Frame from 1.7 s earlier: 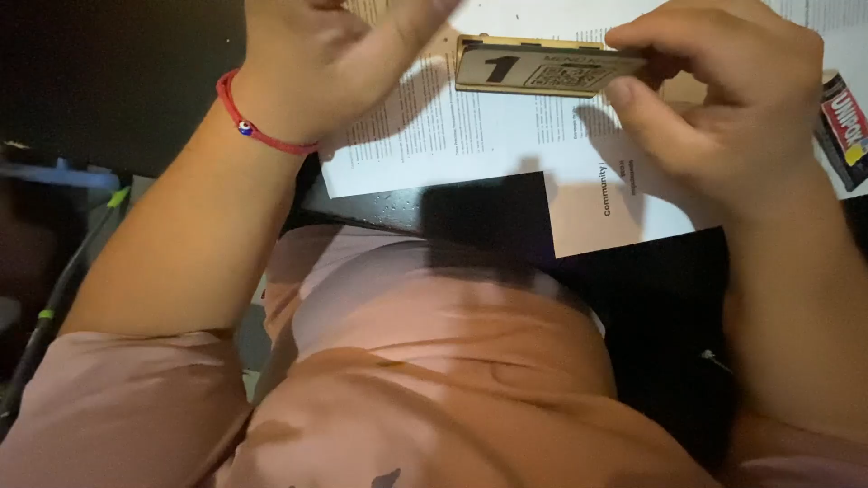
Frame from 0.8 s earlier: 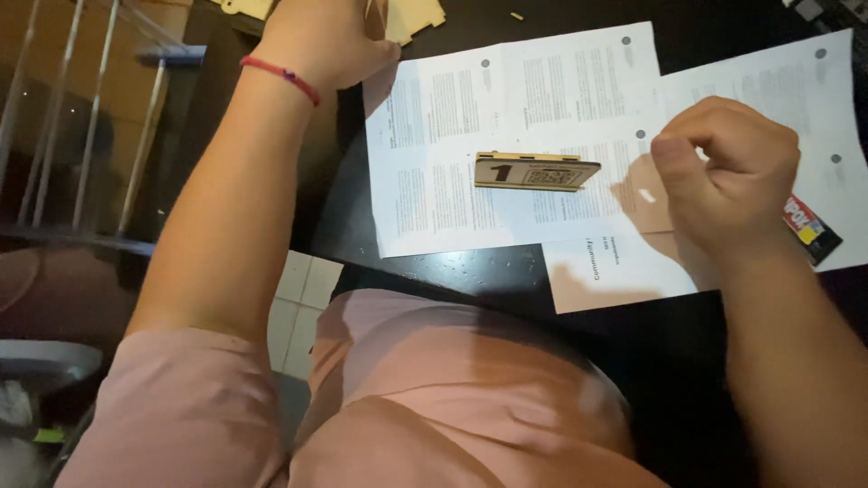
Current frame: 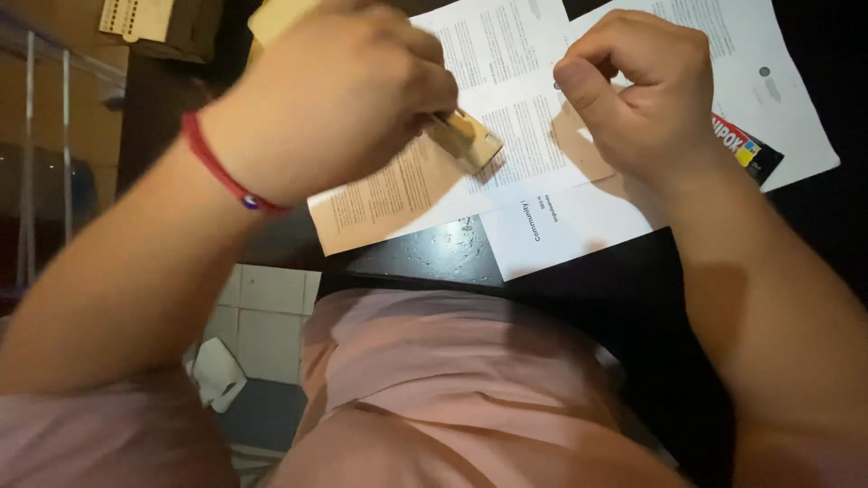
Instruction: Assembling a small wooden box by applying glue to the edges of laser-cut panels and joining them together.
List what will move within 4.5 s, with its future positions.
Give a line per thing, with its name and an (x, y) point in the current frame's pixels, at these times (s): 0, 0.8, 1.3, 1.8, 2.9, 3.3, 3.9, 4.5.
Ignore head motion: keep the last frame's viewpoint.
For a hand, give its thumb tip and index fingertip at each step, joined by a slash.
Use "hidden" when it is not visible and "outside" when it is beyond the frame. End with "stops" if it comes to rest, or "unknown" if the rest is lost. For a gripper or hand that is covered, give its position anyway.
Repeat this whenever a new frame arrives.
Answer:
wooden base with upright numbered panel: (464, 138) (434, 123) (433, 111) (425, 120) stops
flat wooden panel with three tabs: (281, 19) (281, 19) (281, 19) (306, 11) (358, 140) (423, 230) (351, 256) (318, 280)
black UNIPOX glue tube: (738, 146) (738, 146) (738, 146) (738, 146) (738, 146) (738, 146) (714, 138) (774, 170)
left hand: (418, 104)/(417, 121) (389, 64)/(434, 58) (404, 104)/(411, 58) (280, 36)/(272, 26) (331, 141)/(334, 71) (420, 299)/(419, 170) (352, 341)/(371, 157) (323, 369)/(361, 167)
right hand: (561, 56)/(570, 84) (560, 68)/(568, 96) (550, 78)/(557, 105) (548, 84)/(557, 107) (705, 36)/(689, 25) (478, 219)/(485, 208) (697, 162)/(724, 118) (750, 210)/(792, 154)

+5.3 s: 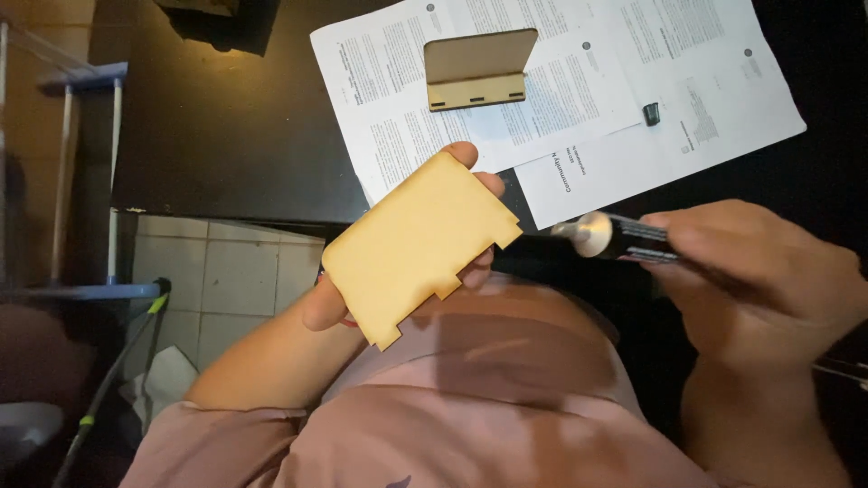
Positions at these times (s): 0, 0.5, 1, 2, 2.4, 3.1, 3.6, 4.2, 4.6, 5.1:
flat wooden panel with three tabs: (418, 248) (422, 254) (420, 270) (417, 270) (422, 263) (457, 261) (462, 264) (456, 264) (452, 267) (447, 266)
black UNIPOX glue tube: (644, 241) (608, 244) (612, 254) (608, 250) (635, 253) (763, 201) (701, 187) (659, 217) (644, 219) (642, 206)
left hand: (341, 310)/(463, 149) (372, 259)/(471, 157) (333, 362)/(466, 169) (336, 368)/(461, 173) (339, 369)/(461, 167) (436, 378)/(452, 165) (464, 382)/(456, 173) (464, 378)/(458, 174) (457, 377)/(458, 175) (449, 379)/(457, 175)
right hand: (641, 254)/(676, 229) (618, 252)/(647, 243) (647, 261)/(654, 259) (658, 271)/(656, 254) (686, 261)/(682, 264) (780, 220)/(809, 190) (786, 168)/(757, 139) (652, 223)/(667, 187) (629, 225)/(644, 186) (626, 215)/(643, 178)

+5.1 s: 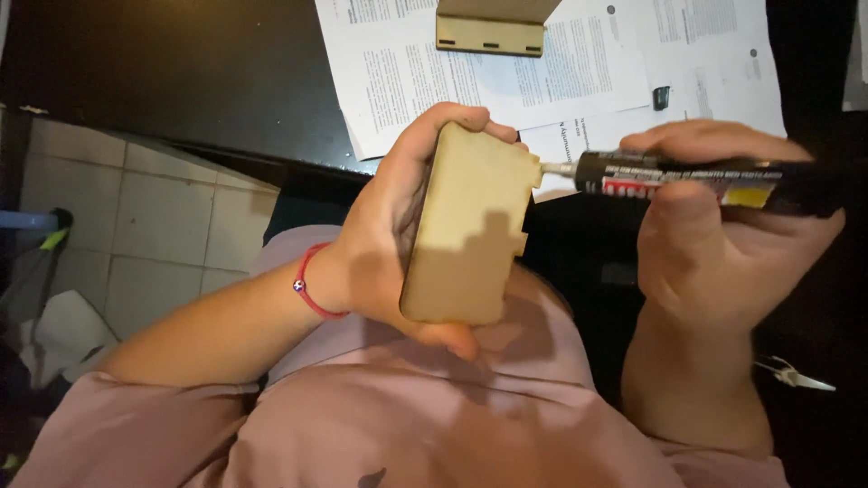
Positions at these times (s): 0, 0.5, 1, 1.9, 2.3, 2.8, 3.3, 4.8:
flat wooden panel with three tabs: (468, 225) (463, 223) (466, 230) (468, 213) (470, 222) (467, 216) (464, 212) (438, 179)
black UNIPOX glue tube: (692, 182) (693, 180) (694, 192) (677, 252) (675, 250) (677, 254) (672, 243) (697, 282)
left hand: (450, 356)/(481, 119) (443, 358)/(480, 118) (443, 364)/(482, 118) (447, 341)/(480, 100) (445, 346)/(482, 103) (446, 343)/(476, 100) (445, 339)/(474, 99) (417, 312)/(442, 56)
right hand: (675, 190)/(679, 154) (688, 189)/(681, 151) (698, 188)/(695, 150) (661, 261)/(663, 221) (654, 258)/(665, 219) (660, 260)/(665, 222) (652, 257)/(658, 212) (708, 313)/(720, 256)

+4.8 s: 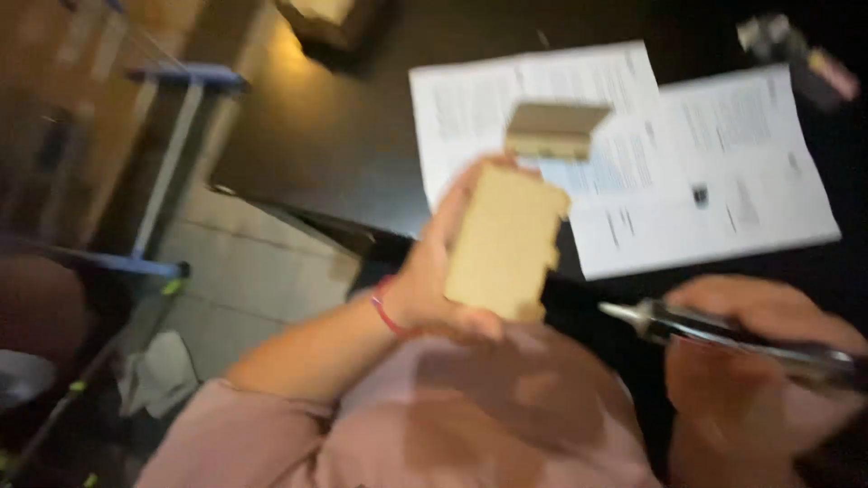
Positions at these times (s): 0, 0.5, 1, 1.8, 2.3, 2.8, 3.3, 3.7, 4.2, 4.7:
flat wooden panel with three tabs: (506, 243) (520, 241) (520, 239) (519, 238) (520, 240) (520, 241) (526, 225) (529, 236) stops
black UNIPOX glue tube: (726, 339) (686, 331) (691, 326) (688, 336) (688, 337) (699, 333) (753, 308) (754, 271) (678, 304) (674, 316)
left hand: (487, 335)/(511, 163) (509, 338)/(519, 153) (506, 339)/(517, 152) (505, 339)/(517, 147) (502, 343)/(515, 152) (503, 342)/(516, 153) (475, 273)/(529, 173) (484, 294)/(532, 172) (483, 307)/(524, 166) (482, 307)/(521, 169)
right hand: (734, 365)/(746, 319) (660, 338)/(658, 316) (666, 332)/(659, 310) (663, 335)/(662, 313) (661, 344)/(663, 316) (679, 338)/(695, 305) (813, 362)/(807, 319) (745, 295)/(770, 294) (682, 318)/(689, 281) (662, 323)/(680, 294)

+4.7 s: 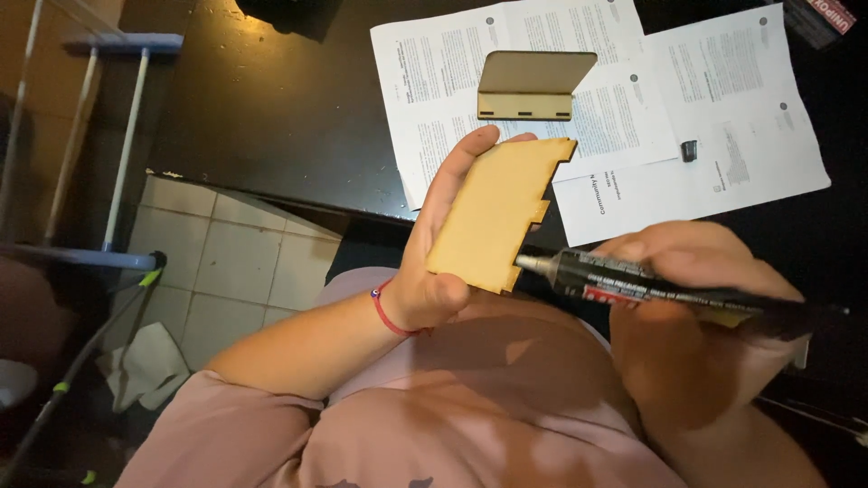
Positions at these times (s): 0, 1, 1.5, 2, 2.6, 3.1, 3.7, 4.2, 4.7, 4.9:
flat wooden panel with three tabs: (499, 214) (499, 219) (490, 198) (489, 222) (491, 228) (497, 227) (488, 229) (485, 225) (483, 237) (483, 242)
black UNIPOX glue tube: (665, 293) (667, 290) (699, 286) (601, 301) (599, 326) (632, 310) (628, 313) (599, 325) (680, 259) (684, 271)
left hand: (452, 294)/(494, 132) (454, 298)/(497, 139) (404, 250)/(512, 151) (413, 277)/(516, 160) (420, 287)/(510, 158) (430, 288)/(511, 153) (427, 300)/(495, 150) (429, 301)/(487, 150) (415, 298)/(503, 160) (417, 305)/(503, 163)
right hand: (651, 302)/(672, 267) (654, 298)/(679, 269) (761, 315)/(711, 280) (614, 385)/(618, 318) (598, 365)/(621, 322) (646, 343)/(675, 298) (631, 345)/(665, 307) (590, 377)/(618, 340) (703, 258)/(709, 254) (685, 257)/(700, 253)

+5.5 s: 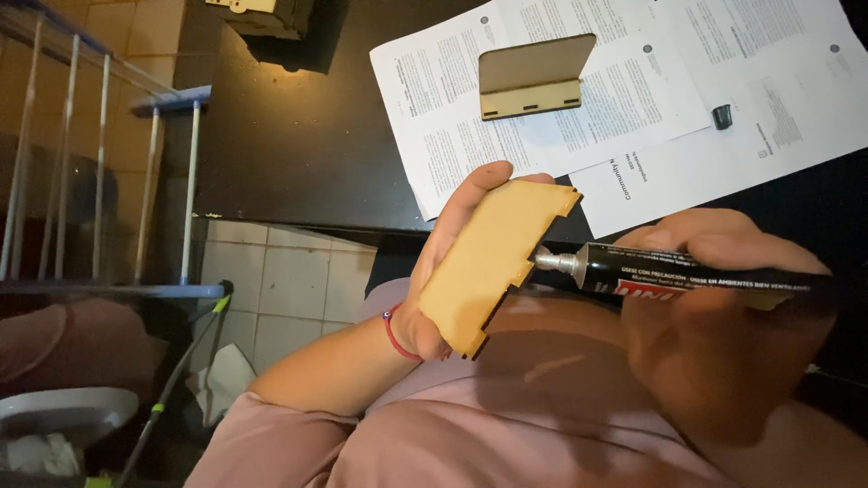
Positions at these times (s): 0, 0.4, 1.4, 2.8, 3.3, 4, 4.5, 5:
flat wooden panel with three tabs: (494, 263) (497, 267) (493, 263) (484, 244) (479, 202) (485, 191) (489, 188) (494, 191)
black UNIPOX glue tube: (681, 278) (670, 267) (690, 257) (679, 291) (695, 217) (718, 110) (625, 204) (606, 213)
left hand: (425, 353)/(507, 168) (426, 353)/(509, 169) (425, 351)/(510, 168) (422, 306)/(503, 168) (387, 230)/(546, 185) (393, 208)/(572, 192) (398, 202)/(576, 186) (403, 206)/(578, 186)
right hand: (697, 305)/(715, 254) (671, 261)/(685, 234) (693, 254)/(706, 238) (725, 359)/(713, 291) (823, 38)/(842, 141) (752, 169)/(711, 90) (618, 234)/(642, 211) (599, 237)/(617, 221)

